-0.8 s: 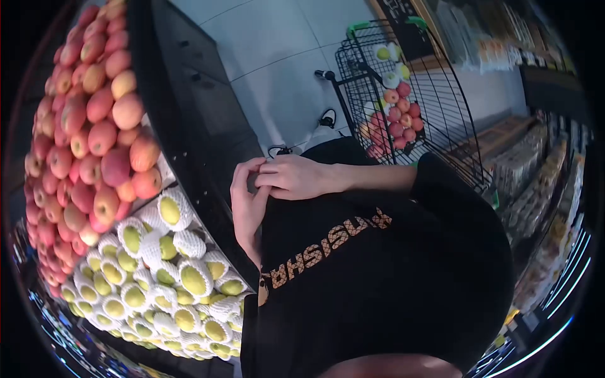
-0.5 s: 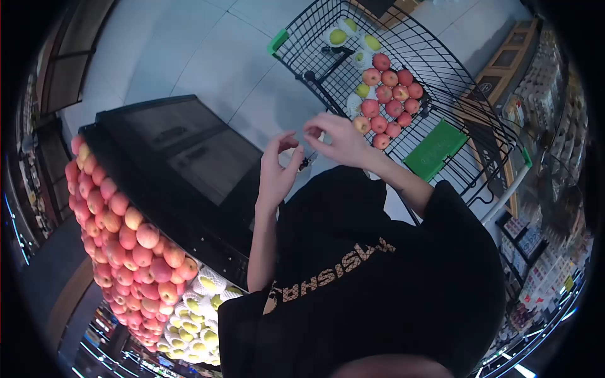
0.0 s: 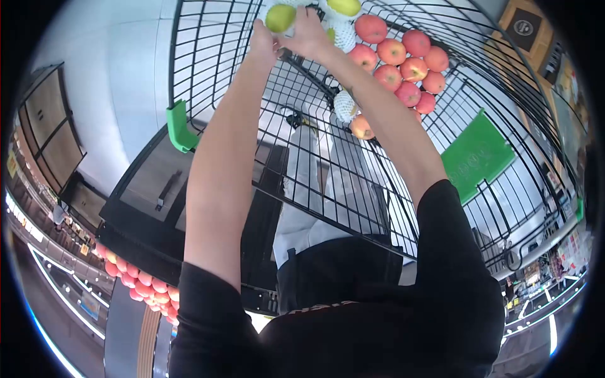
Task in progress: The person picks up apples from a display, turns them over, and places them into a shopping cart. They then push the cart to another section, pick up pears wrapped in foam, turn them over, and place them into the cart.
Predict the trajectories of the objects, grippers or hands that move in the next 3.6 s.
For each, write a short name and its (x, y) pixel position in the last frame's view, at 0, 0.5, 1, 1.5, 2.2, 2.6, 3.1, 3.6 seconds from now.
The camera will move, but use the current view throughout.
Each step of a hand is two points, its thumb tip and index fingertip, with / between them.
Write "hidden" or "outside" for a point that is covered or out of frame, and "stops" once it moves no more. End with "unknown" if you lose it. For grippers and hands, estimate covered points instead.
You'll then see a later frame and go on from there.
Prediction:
green pear in white foam net: (281, 18) (289, 25) (216, 156) (241, 347) (269, 355) (250, 344) (254, 341) (254, 348)
left hand: (265, 18)/(271, 26) (272, 21)/(291, 21) (236, 205)/(214, 138) (245, 348)/(237, 325) (269, 355)/(264, 351) (252, 340)/(246, 347) (258, 338)/(248, 344) (258, 343)/(249, 351)
right hand: (280, 35)/(297, 7) (289, 10)/(298, 14) (219, 159)/(213, 107) (237, 361)/(225, 336) (265, 353)/(259, 353) (251, 342)/(243, 343) (254, 337)/(246, 339) (254, 342)/(245, 345)

